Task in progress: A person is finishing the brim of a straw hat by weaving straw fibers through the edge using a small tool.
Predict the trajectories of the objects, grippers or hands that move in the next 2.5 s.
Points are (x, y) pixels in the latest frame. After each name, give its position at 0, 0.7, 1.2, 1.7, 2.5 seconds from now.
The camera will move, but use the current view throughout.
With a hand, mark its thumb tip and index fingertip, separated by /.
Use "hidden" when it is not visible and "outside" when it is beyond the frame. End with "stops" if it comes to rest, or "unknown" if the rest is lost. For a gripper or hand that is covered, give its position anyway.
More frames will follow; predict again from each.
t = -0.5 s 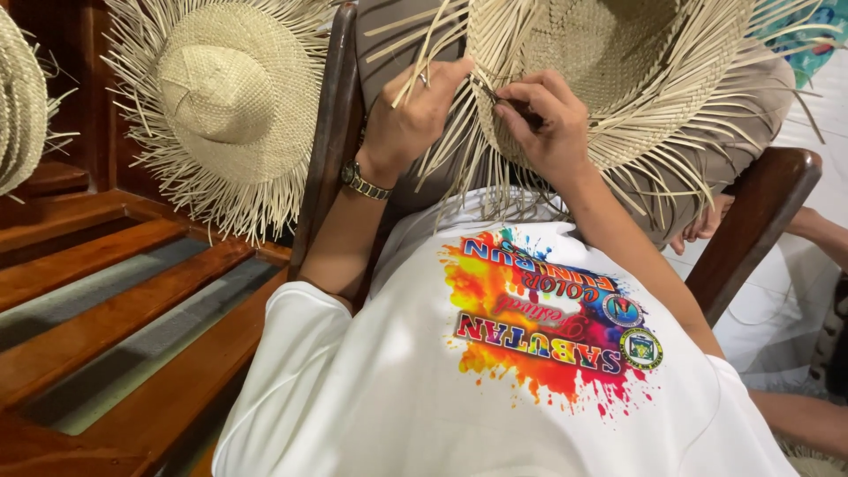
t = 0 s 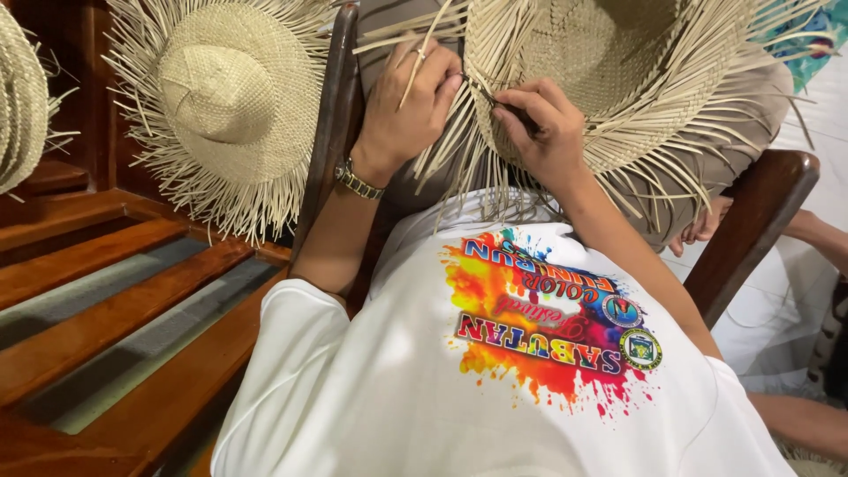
small dark weaving tool: (517, 114) (526, 111) (541, 130) (565, 150) (588, 108)
left hand: (454, 76)/(451, 78) (479, 85)/(478, 107) (480, 89)/(482, 94) (480, 87)/(475, 73) (482, 87)/(478, 78)
right hand: (494, 109)/(497, 98) (501, 108)/(502, 94) (516, 123)/(514, 111) (544, 143)/(538, 134) (583, 111)/(581, 106)

